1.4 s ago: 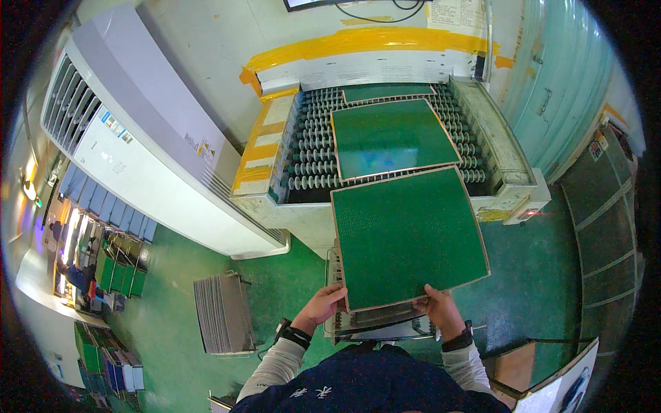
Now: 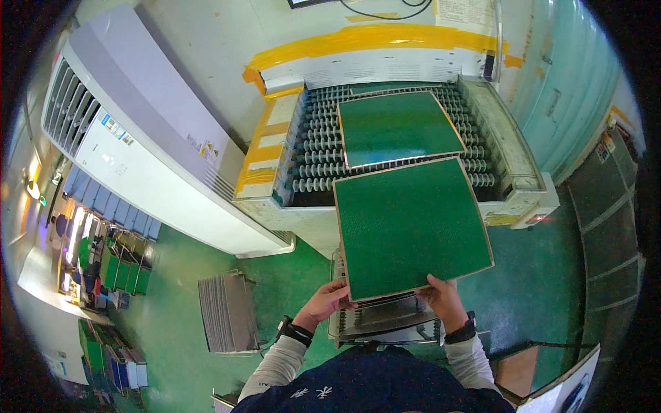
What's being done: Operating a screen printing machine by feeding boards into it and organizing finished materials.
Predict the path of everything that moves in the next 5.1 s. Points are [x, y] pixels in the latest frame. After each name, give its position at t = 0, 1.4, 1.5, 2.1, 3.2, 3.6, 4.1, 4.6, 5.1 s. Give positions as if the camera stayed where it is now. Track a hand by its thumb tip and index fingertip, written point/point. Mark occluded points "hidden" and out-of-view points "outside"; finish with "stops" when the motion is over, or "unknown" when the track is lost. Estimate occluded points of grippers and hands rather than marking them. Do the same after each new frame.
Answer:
green circuit board with copper edge: [412, 227] [409, 208] [409, 208] [409, 200] [405, 185] [405, 181] [402, 179] [397, 175] [385, 170]
left hand: [346, 286]/[351, 288] [343, 287]/[351, 284] [342, 287]/[351, 284] [341, 286]/[351, 282] [340, 287]/[350, 284] [340, 287]/[349, 284] [337, 293]/[345, 290] [335, 297]/[342, 296] [350, 316]/[354, 314]
right hand: [432, 276]/[428, 271] [429, 256]/[425, 254] [428, 256]/[425, 253] [427, 245]/[423, 247] [424, 229]/[419, 232] [424, 223]/[418, 228] [422, 220]/[416, 225] [422, 210]/[416, 217] [425, 233]/[415, 240]

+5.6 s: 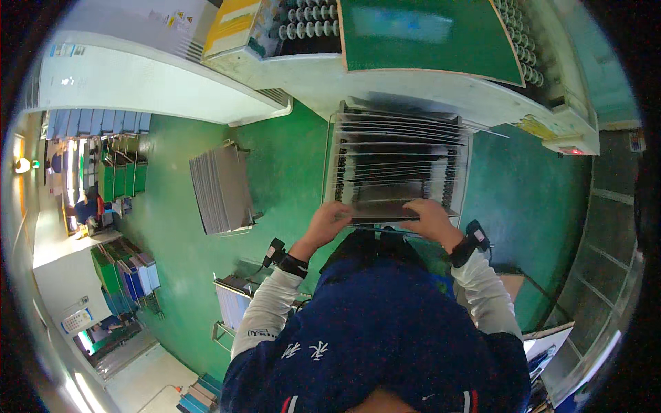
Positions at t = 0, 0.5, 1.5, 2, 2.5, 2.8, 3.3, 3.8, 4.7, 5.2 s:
blue board: [380, 214] [371, 225] [384, 162] [386, 150] [382, 124] [383, 127] [391, 116] [360, 128] [357, 82] [347, 67]
blue board: hidden hidden [399, 158] hidden hidden hidden hidden hidden [479, 101] [496, 96]
left hand: [348, 217]/[349, 212] [317, 217]/[319, 215] [340, 218]/[345, 208] [346, 203]/[346, 192] [340, 180]/[337, 171] [340, 171]/[336, 164] [331, 164]/[327, 153] [309, 177]/[306, 168] [287, 141]/[284, 139] [276, 127]/[273, 126]
right hand: [405, 221]/[407, 206] [417, 217]/[415, 215] [451, 185]/[448, 175] [466, 175]/[462, 163] [455, 127]/[449, 136] [460, 132]/[447, 141] [480, 132]/[473, 132] [471, 156]/[455, 155] [515, 178]/[510, 172] [529, 169]/[525, 164]

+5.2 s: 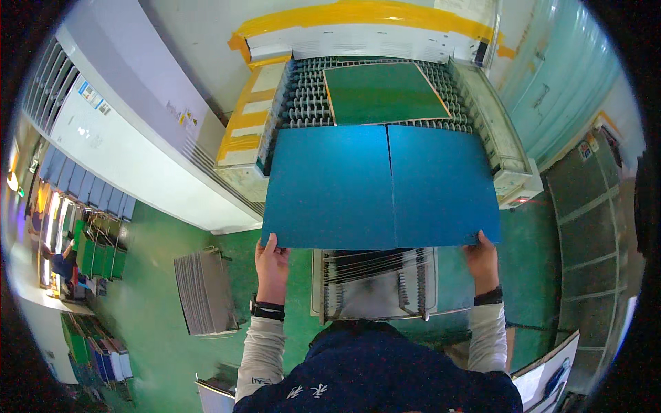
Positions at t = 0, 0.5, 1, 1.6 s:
blue board: [329, 186] [329, 177] [330, 173] [329, 169]
blue board: [443, 186] [441, 179] [442, 174] [440, 168]
left hand: [274, 235]/[271, 235] [272, 226]/[271, 226] [273, 220]/[272, 219] [274, 216]/[273, 216]
right hand: [480, 232]/[476, 229] [477, 225]/[475, 221] [477, 214]/[475, 212] [477, 209]/[476, 209]

